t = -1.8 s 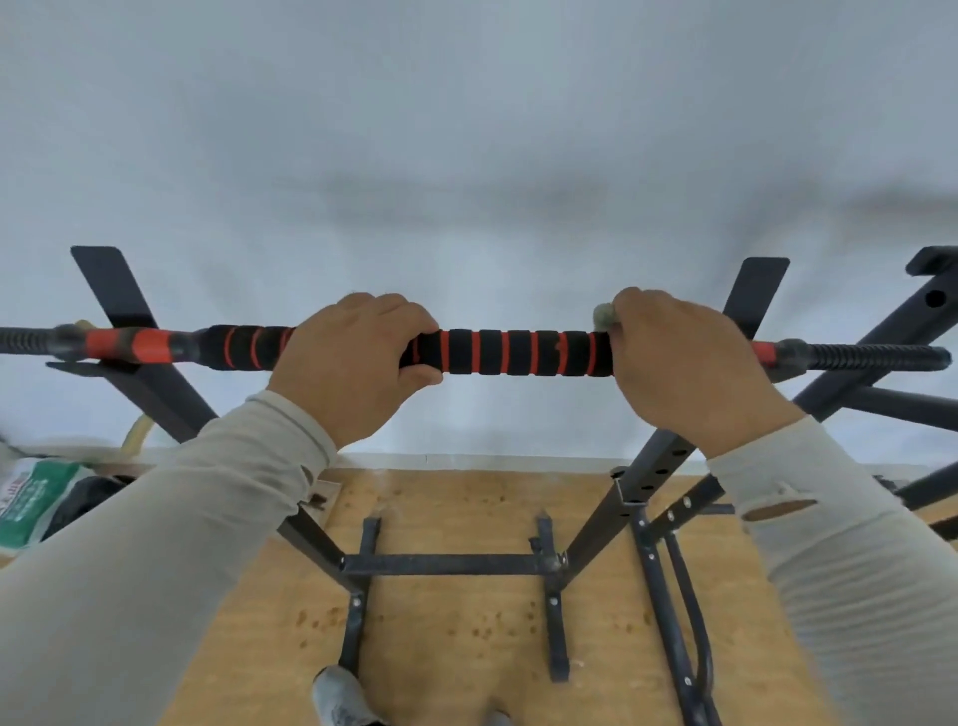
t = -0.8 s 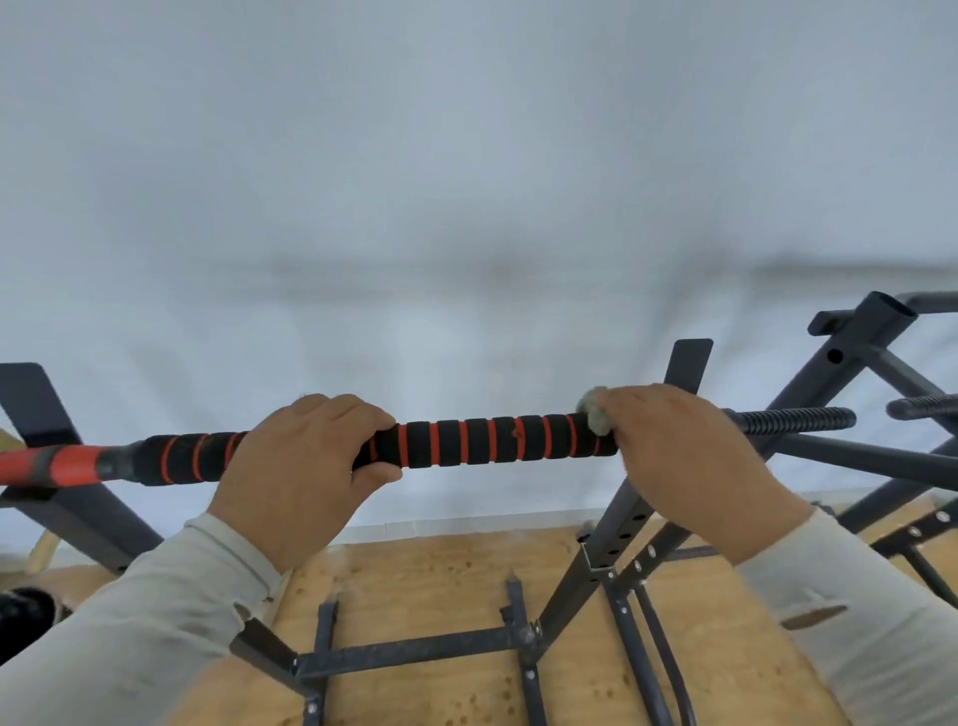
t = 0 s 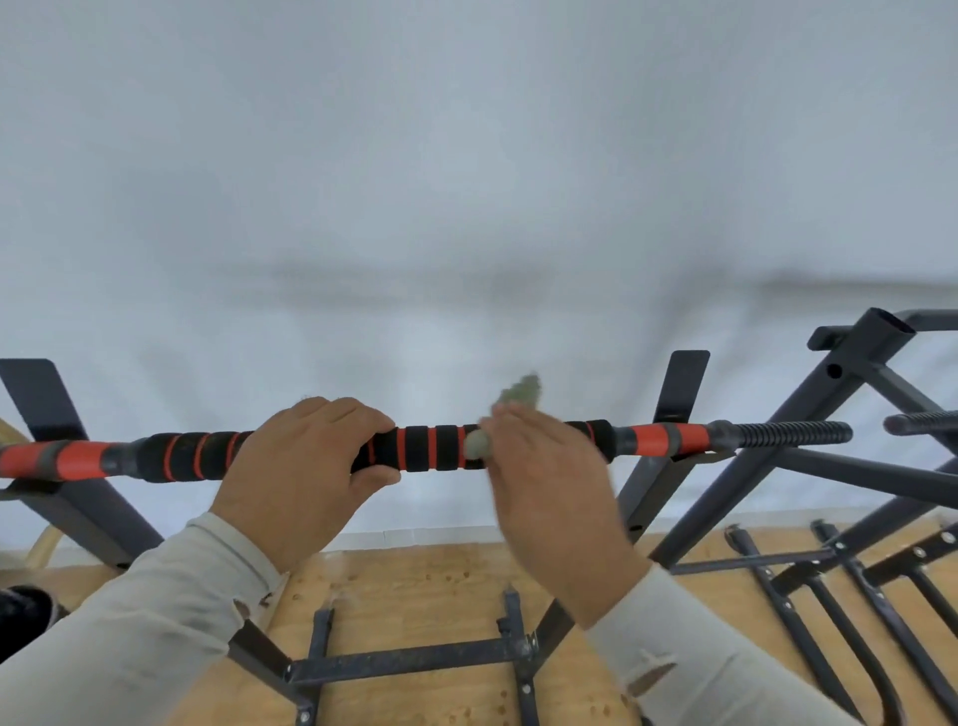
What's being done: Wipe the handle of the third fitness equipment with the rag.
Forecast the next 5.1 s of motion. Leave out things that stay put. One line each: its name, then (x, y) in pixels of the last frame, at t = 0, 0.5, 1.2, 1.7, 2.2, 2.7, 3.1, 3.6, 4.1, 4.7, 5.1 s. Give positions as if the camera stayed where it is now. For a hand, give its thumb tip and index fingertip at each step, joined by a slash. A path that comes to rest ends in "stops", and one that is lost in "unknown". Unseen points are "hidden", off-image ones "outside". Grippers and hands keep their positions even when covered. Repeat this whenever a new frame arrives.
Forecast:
green rag: (506, 407) (475, 443) (498, 431) (481, 447) (499, 432) (501, 436) (476, 427) (426, 426) (479, 410) (463, 425) (440, 426)
left hand: (392, 469)/(385, 439) (392, 471)/(386, 437) (390, 470)/(382, 438) (392, 465)/(383, 434) (392, 466)/(383, 436) (343, 471)/(335, 379) (227, 464)/(231, 441) (225, 458)/(229, 443) (229, 458)/(234, 438) (227, 455)/(234, 433) (230, 454)/(238, 426)
right hand: (491, 461)/(480, 434) (490, 430)/(490, 384) (510, 450)/(499, 427) (466, 482)/(481, 423) (507, 440)/(505, 437) (484, 457)/(500, 420) (468, 432)/(474, 418) (452, 459)/(434, 409) (496, 420)/(480, 391) (460, 444)/(459, 387) (438, 431)/(439, 435)

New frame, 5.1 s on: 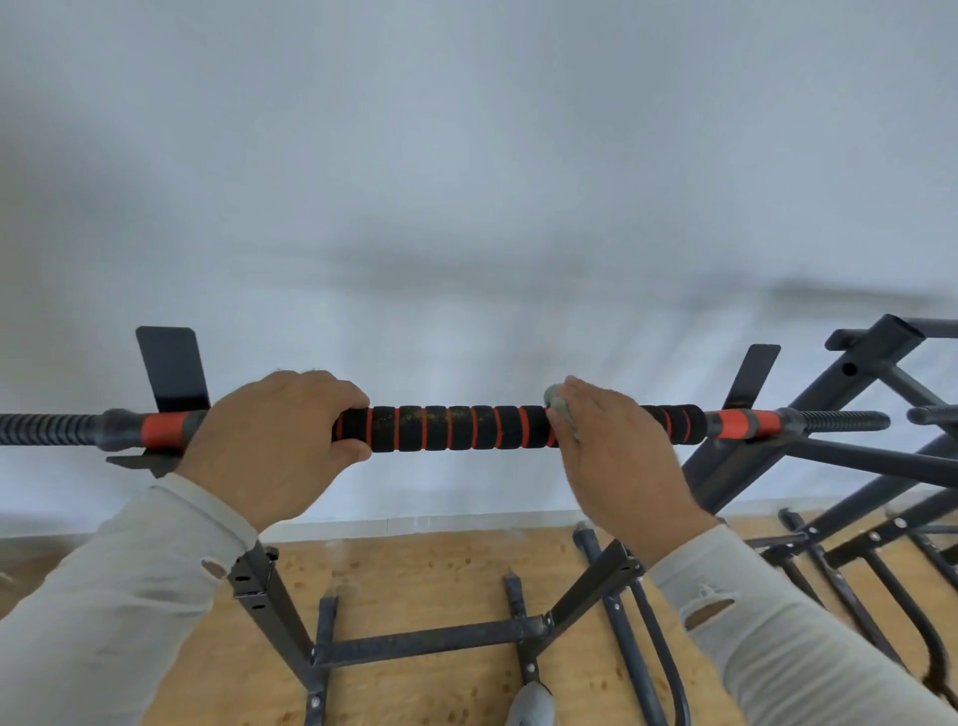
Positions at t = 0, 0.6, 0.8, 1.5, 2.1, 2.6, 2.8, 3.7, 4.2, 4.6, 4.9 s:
green rag: (558, 406) (538, 397) hidden hidden hidden (586, 395) (564, 400) (437, 427) (415, 435) (479, 410) (371, 415)
left hand: (374, 426)/(373, 401) (370, 425)/(364, 406) (373, 429)/(365, 401) (362, 428)/(353, 411) (369, 432)/(360, 408) (369, 430)/(360, 405) (370, 431)/(361, 405) (370, 430)/(361, 402) (369, 430)/(359, 398) (369, 430)/(359, 400) (371, 434)/(358, 411)
right hand: (561, 410)/(554, 415) (573, 427)/(541, 406) (433, 437)/(423, 431) (386, 439)/(374, 418) (509, 425)/(491, 416) (615, 424)/(582, 404) (496, 430)/(470, 429) (419, 451)/(420, 431) (430, 434)/(417, 437) (514, 426)/(494, 426) (396, 429)/(388, 437)

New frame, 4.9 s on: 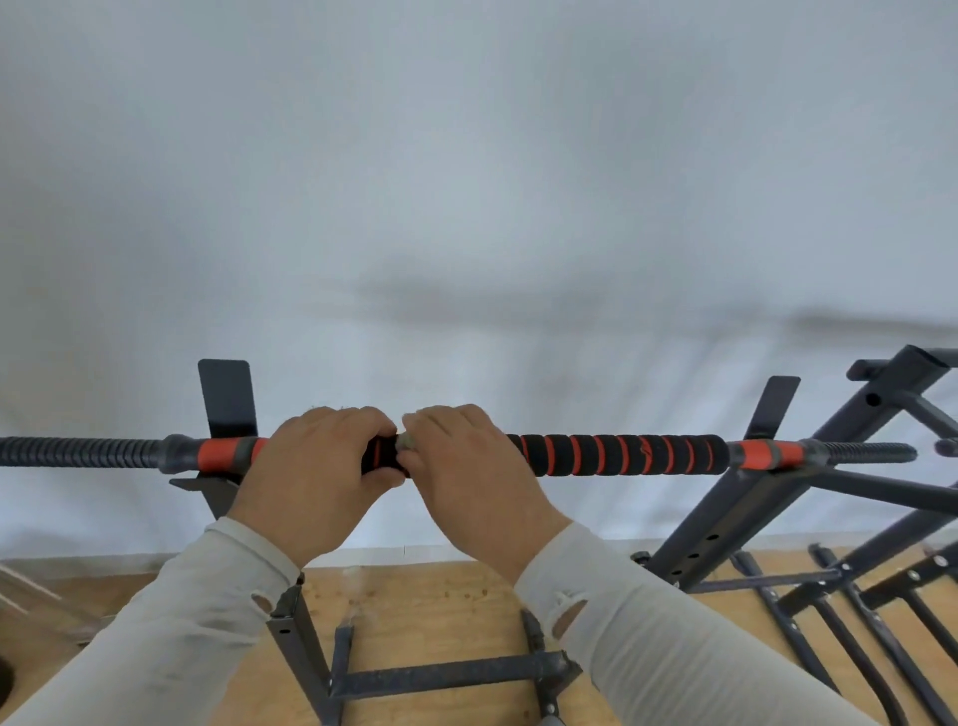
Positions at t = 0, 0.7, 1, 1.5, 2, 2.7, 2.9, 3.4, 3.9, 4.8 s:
green rag: (406, 442) (434, 438) (447, 437) (519, 428) (439, 434) (445, 432) (444, 429) (327, 426) (413, 432) (416, 421)
left hand: (406, 460)/(394, 438) (404, 457)/(395, 433) (404, 456)/(394, 429) (400, 462)/(395, 440) (403, 467)/(398, 443) (291, 462)/(282, 443) (300, 471)/(281, 447) (302, 459)/(284, 453) stops
right hand: (429, 456)/(421, 463) (496, 463)/(476, 463) (462, 445)/(452, 447) (550, 448)/(538, 460) (459, 443)/(448, 444) (456, 437)/(445, 430) (456, 435)/(444, 434) (354, 444)/(337, 453) (432, 439)/(418, 454) (444, 442)/(418, 435)

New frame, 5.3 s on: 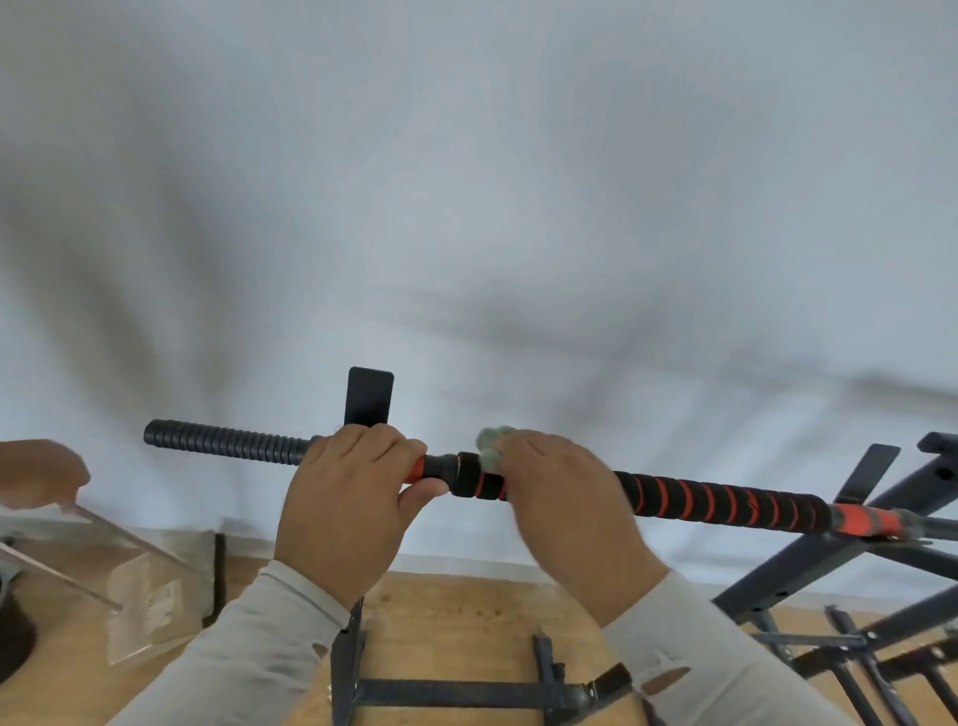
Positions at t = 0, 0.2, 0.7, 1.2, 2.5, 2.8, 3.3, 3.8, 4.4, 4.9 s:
green rag: (493, 446) (577, 467) (453, 453) (520, 449) (486, 450) (489, 452) (475, 444) (518, 451) (397, 435) (385, 433)
left hand: (437, 475)/(408, 462) (437, 474)/(409, 464) (434, 475)/(409, 469) (436, 478)/(407, 462) (440, 477)/(413, 458) (442, 479)/(414, 455) (428, 483)/(413, 461) (424, 478)/(407, 463) (207, 441)/(194, 392) (193, 425)/(203, 432)
right hand: (518, 475)/(488, 459) (589, 481)/(580, 468) (467, 478)/(450, 455) (533, 476)/(518, 469) (497, 463)/(489, 454) (504, 464)/(495, 457) (491, 466)/(488, 484) (540, 458)/(529, 480) (411, 427)/(409, 455) (393, 432)/(401, 455)

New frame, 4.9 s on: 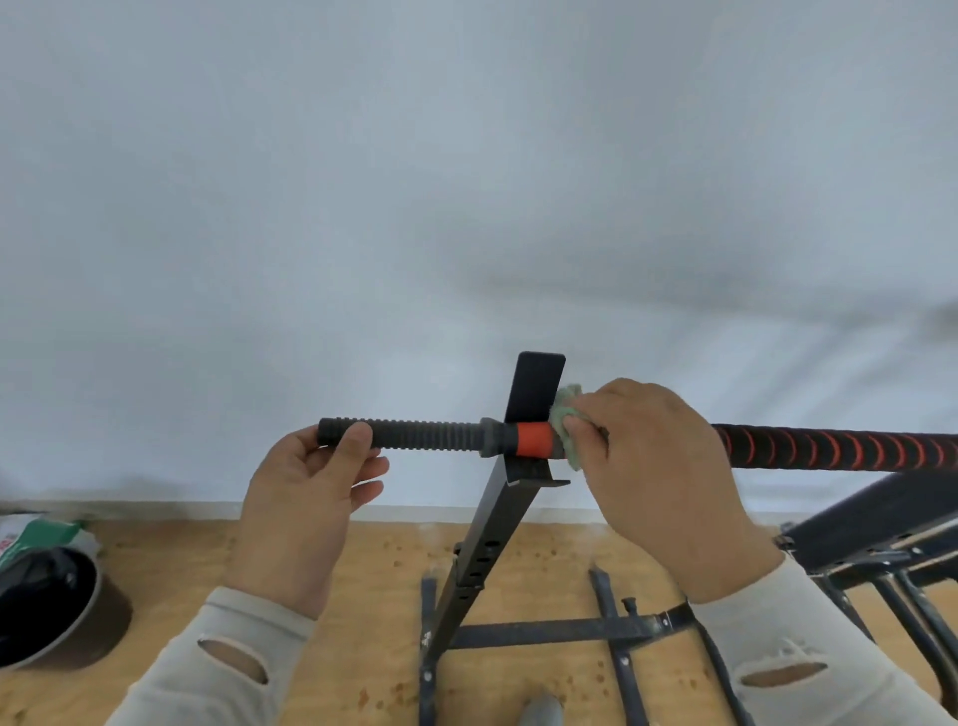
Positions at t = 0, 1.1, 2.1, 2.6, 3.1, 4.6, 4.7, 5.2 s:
green rag: (566, 421) (359, 443) (459, 421) (347, 422) (327, 399) (438, 449) (443, 450) (410, 470)
left hand: (354, 427)/(354, 431) (323, 466)/(335, 430) (327, 421)/(350, 431) (310, 430)/(343, 423) (320, 428)/(343, 450) (311, 454)/(324, 437) stops
right hand: (578, 420)/(587, 444) (392, 481)/(376, 473) (464, 405)/(470, 419) (386, 439)/(361, 434) (356, 440)/(333, 441) (445, 444)/(461, 448) (445, 437)/(462, 452) (395, 417)/(413, 442)

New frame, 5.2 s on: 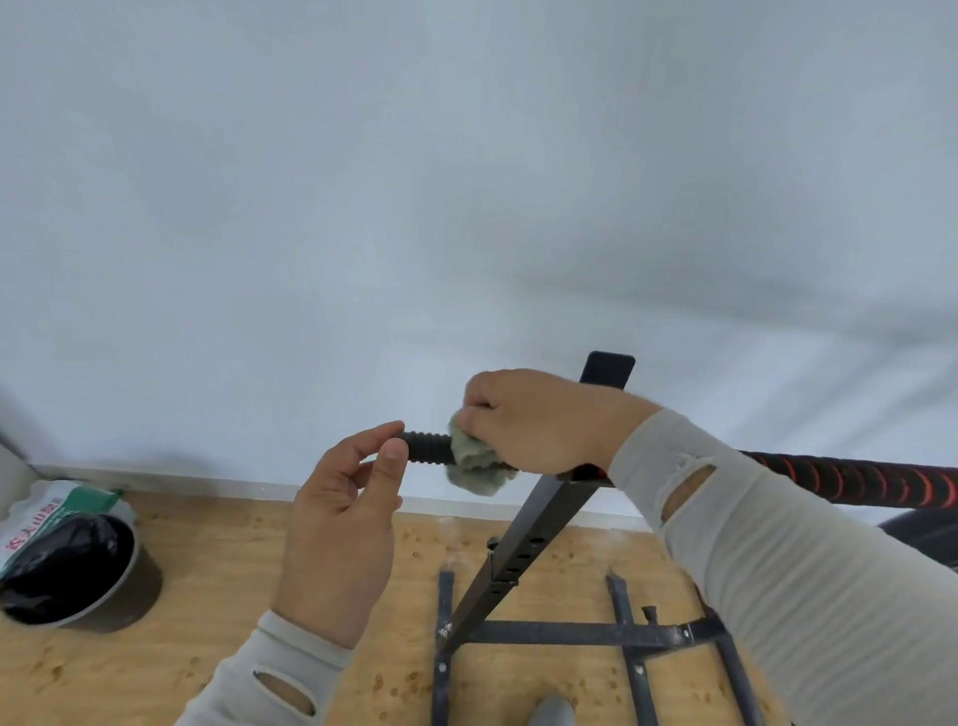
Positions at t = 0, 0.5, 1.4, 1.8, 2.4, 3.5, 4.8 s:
green rag: (476, 461) (450, 453) (488, 407) (666, 440) (721, 451) (838, 707) (718, 667)
left hand: (392, 440)/(405, 424) (391, 440)/(401, 429) (388, 418)/(409, 419) (405, 417)/(409, 408) (498, 483)/(520, 463) (763, 608)/(786, 614) (550, 570)/(572, 589)
right hand: (464, 408)/(478, 434) (444, 410)/(455, 435) (513, 452)/(493, 420) (671, 417)/(693, 432) (774, 451)/(776, 458) (936, 586)/(806, 596) (848, 572)/(851, 532)

